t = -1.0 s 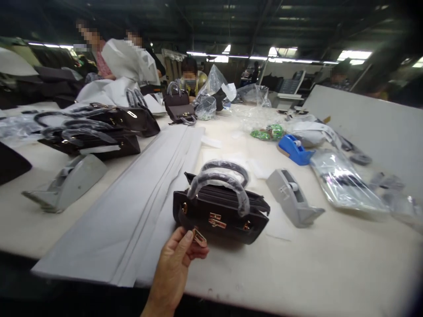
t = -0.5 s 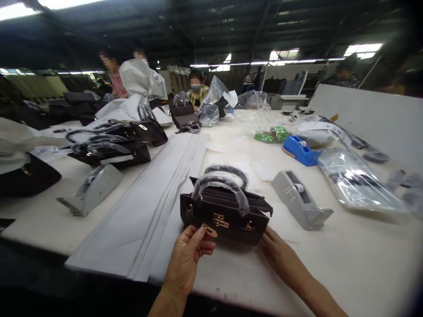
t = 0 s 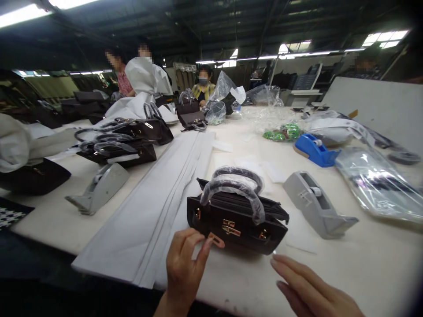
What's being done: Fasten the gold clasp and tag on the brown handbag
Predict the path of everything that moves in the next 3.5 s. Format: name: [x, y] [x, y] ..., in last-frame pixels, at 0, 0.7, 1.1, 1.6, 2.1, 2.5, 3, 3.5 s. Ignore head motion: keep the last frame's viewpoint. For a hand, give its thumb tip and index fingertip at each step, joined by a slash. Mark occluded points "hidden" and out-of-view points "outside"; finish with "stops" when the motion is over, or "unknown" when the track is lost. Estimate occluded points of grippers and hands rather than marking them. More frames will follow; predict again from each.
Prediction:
dark brown handbag with wrapped handles: [237, 217] [233, 208] [235, 211] stops
gold clasp tag: [216, 241] [217, 248] [236, 228] [234, 235] [234, 232] [237, 230] [236, 229] [233, 229]
left hand: [208, 239]/[206, 238] [223, 223]/[235, 211] [225, 221]/[235, 209] [226, 223]/[234, 214] [227, 224]/[234, 215] [230, 231]/[231, 224] [231, 226]/[230, 224] [224, 225]/[232, 223]
right hand: [275, 275]/[263, 253] [252, 229]/[240, 224] [229, 245]/[228, 239] [237, 243]/[232, 239] [236, 238]/[233, 235] [241, 237]/[235, 231] [243, 238]/[241, 231] [237, 230]/[227, 235]

